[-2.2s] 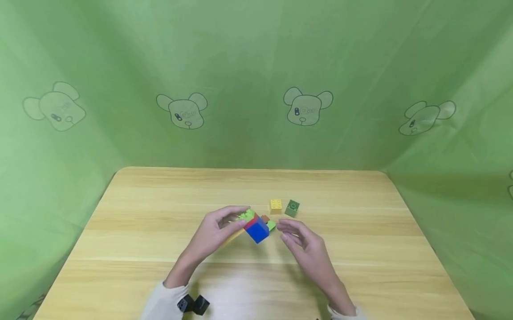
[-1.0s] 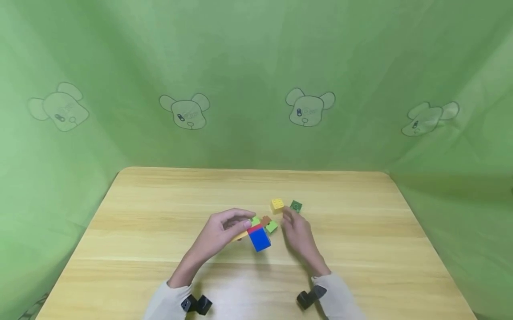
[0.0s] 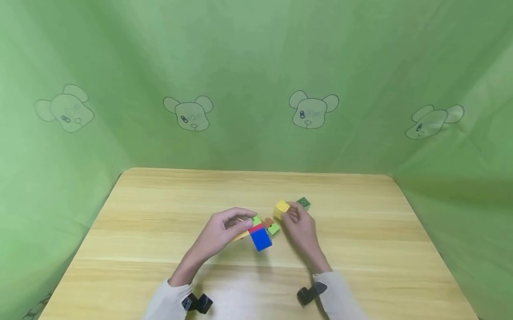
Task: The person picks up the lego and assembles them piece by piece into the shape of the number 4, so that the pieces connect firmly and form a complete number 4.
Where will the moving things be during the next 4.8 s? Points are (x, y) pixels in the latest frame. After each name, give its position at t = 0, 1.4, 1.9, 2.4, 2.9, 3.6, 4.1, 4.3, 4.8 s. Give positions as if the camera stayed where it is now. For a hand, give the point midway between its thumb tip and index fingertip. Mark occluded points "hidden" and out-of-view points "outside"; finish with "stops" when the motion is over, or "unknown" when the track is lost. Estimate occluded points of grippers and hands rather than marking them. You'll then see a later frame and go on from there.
lego assembly of lime, orange, red and blue bricks: (258, 231) (265, 218) (265, 220) (266, 238) (272, 225) (268, 222) (260, 221) stops
yellow lego brick: (281, 210) (277, 242) (276, 246) (267, 268) (274, 253) (270, 248) (260, 250) (260, 249) (254, 248)
left hand: (266, 218) (273, 207) (274, 212) (280, 224) (274, 217) (268, 211) (260, 209) stops
right hand: (295, 208) (291, 228) (289, 230) (281, 231) (289, 222) (289, 218) (314, 202) (310, 201) (310, 206)

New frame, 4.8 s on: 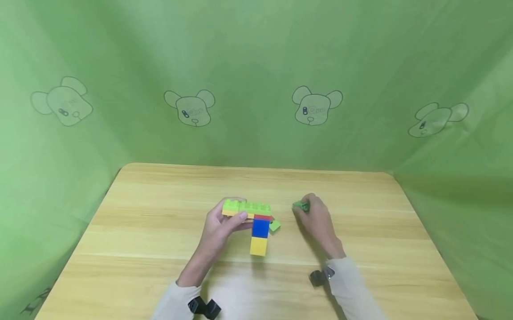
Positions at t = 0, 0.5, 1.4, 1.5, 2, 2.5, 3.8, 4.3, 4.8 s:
lego assembly of lime, orange, red and blue bricks: (258, 220) (259, 221) (268, 222) (268, 222) (268, 222) (268, 222) (260, 216) stops
yellow lego brick: (258, 246) (259, 248) (268, 250) (267, 249) (268, 249) (267, 249) (262, 242) stops
dark green lego brick: (301, 206) (288, 203) (281, 198) (280, 199) (278, 200) (277, 201) (266, 194) stops
left hand: (259, 207) (260, 208) (270, 210) (270, 210) (271, 210) (271, 210) (261, 205) stops
right hand: (311, 204) (302, 197) (296, 191) (294, 193) (288, 202) (283, 207) (294, 199) (290, 222) (288, 220)

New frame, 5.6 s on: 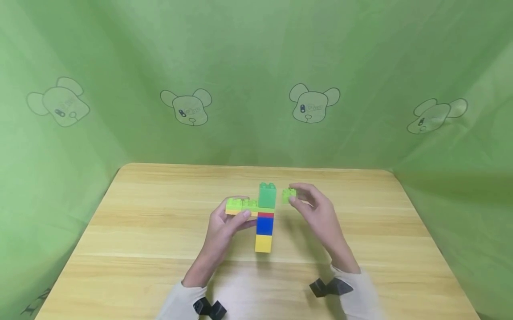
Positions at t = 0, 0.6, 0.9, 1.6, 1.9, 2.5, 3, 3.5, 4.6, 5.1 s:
lego assembly of lime, orange, red and blue bricks: (261, 217) (264, 220) (266, 221) (268, 221) (268, 222) (270, 222) (267, 219) (268, 220) (277, 214) (276, 216)
dark green lego brick: (267, 196) (271, 200) (272, 203) (276, 204) (275, 202) (277, 202) (274, 200) (276, 202) (286, 197) (285, 199)
small lime green lego brick: (289, 196) (280, 181) (274, 184) (277, 185) (278, 185) (279, 186) (276, 183) (279, 184) (291, 179) (290, 181)
left hand: (263, 205) (265, 207) (267, 208) (269, 209) (269, 208) (271, 210) (269, 207) (271, 208) (257, 208) (256, 215)
right hand: (302, 191) (296, 176) (289, 182) (283, 196) (284, 196) (286, 197) (284, 199) (285, 200) (295, 195) (294, 197)

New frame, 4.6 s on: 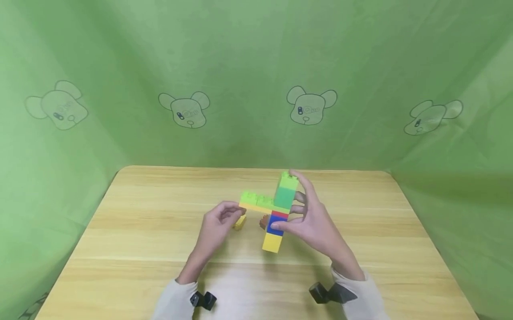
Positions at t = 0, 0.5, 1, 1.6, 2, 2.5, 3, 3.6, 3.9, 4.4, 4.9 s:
lego assembly of lime, orange, red and blue bricks: (275, 215) (274, 217) (274, 218) (274, 219) (275, 220) (273, 222) (270, 227) (270, 228) (270, 230) (271, 233) (271, 228)
yellow lego brick: (272, 243) (271, 245) (271, 246) (271, 247) (273, 248) (274, 251) (273, 256) (273, 257) (273, 261) (274, 264) (273, 259)
dark green lego brick: (284, 198) (282, 200) (282, 200) (282, 201) (283, 202) (281, 204) (277, 209) (277, 211) (277, 212) (277, 214) (277, 209)
small lime green lego brick: (289, 180) (287, 182) (286, 183) (286, 184) (287, 184) (285, 187) (278, 191) stops
yellow lego brick: (240, 222) (239, 219) (240, 221) (240, 222) (235, 214) (226, 198) (236, 198) (242, 204) (241, 208) (242, 212) (243, 205)
left hand: (255, 210) (254, 217) (255, 224) (254, 222) (248, 206) (237, 190) (248, 190) (263, 211) (262, 212) (260, 215) (264, 209)
right hand: (293, 196) (292, 198) (291, 198) (292, 200) (293, 200) (291, 203) (286, 206) stops

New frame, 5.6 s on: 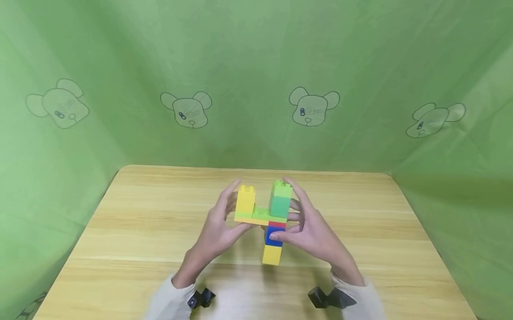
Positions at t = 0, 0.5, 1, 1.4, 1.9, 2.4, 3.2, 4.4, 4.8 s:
lego assembly of lime, orange, red and blue bricks: (272, 226) (271, 226) (265, 222) (261, 219) (261, 222) (261, 221) (257, 217) (263, 232) (269, 241)
yellow lego brick: (272, 255) (272, 253) (266, 251) (262, 249) (261, 252) (265, 248) (264, 247) (262, 261) (264, 267)
dark green lego brick: (280, 206) (278, 207) (271, 204) (266, 200) (267, 204) (267, 202) (261, 197) (270, 213) (279, 223)
small lime green lego brick: (282, 188) (280, 189) (273, 187) (267, 183) (269, 186) (267, 184) (260, 180) (272, 196) (282, 207)
yellow lego brick: (245, 199) (244, 202) (237, 199) (232, 197) (233, 197) (232, 198) (226, 197) (237, 206) (247, 212)
left hand: (262, 203) (263, 208) (258, 206) (252, 202) (252, 203) (252, 202) (247, 198) (256, 210) (264, 214)
right hand: (290, 205) (290, 204) (294, 193) (290, 194) (277, 212) (272, 219) (278, 225) (303, 182) (301, 183)

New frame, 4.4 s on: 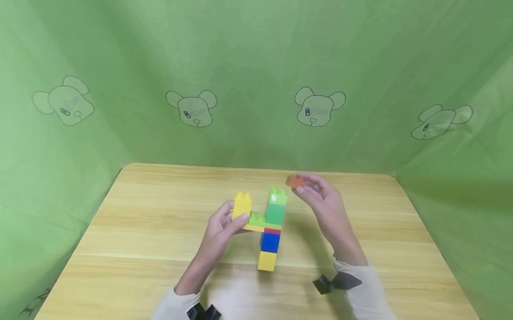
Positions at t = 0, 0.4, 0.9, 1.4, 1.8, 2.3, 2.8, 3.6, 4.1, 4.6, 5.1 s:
lego assembly of lime, orange, red and blue bricks: (268, 232) (274, 241) (277, 247) (276, 250) (276, 252) (277, 253) (276, 253) (279, 256) (273, 229) (283, 228) (278, 228)
yellow lego brick: (267, 261) (269, 268) (268, 269) (265, 272) (263, 275) (266, 277) (263, 275) (266, 279) (274, 259) (285, 256) (281, 257)
dark green lego brick: (275, 213) (283, 223) (287, 231) (287, 237) (288, 239) (289, 239) (289, 239) (291, 242) (281, 210) (289, 210) (282, 210)
small lime green lego brick: (277, 196) (287, 207) (295, 211) (297, 215) (297, 218) (297, 218) (298, 219) (298, 221) (281, 192) (290, 190) (283, 193)
yellow lego brick: (241, 205) (251, 212) (258, 217) (258, 221) (259, 223) (260, 224) (260, 224) (260, 227) (246, 207) (253, 209) (252, 208)
small brown lego brick: (295, 181) (291, 182) (274, 198) (270, 205) (270, 207) (270, 208) (271, 209) (271, 211) (247, 188) (253, 188) (252, 192)
left hand: (261, 210) (269, 214) (274, 220) (275, 223) (276, 224) (278, 226) (278, 226) (279, 228) (267, 209) (264, 204) (264, 206)
right hand: (308, 182) (306, 183) (287, 199) (286, 208) (284, 207) (285, 210) (286, 209) (286, 213) (299, 209) (305, 210) (296, 208)

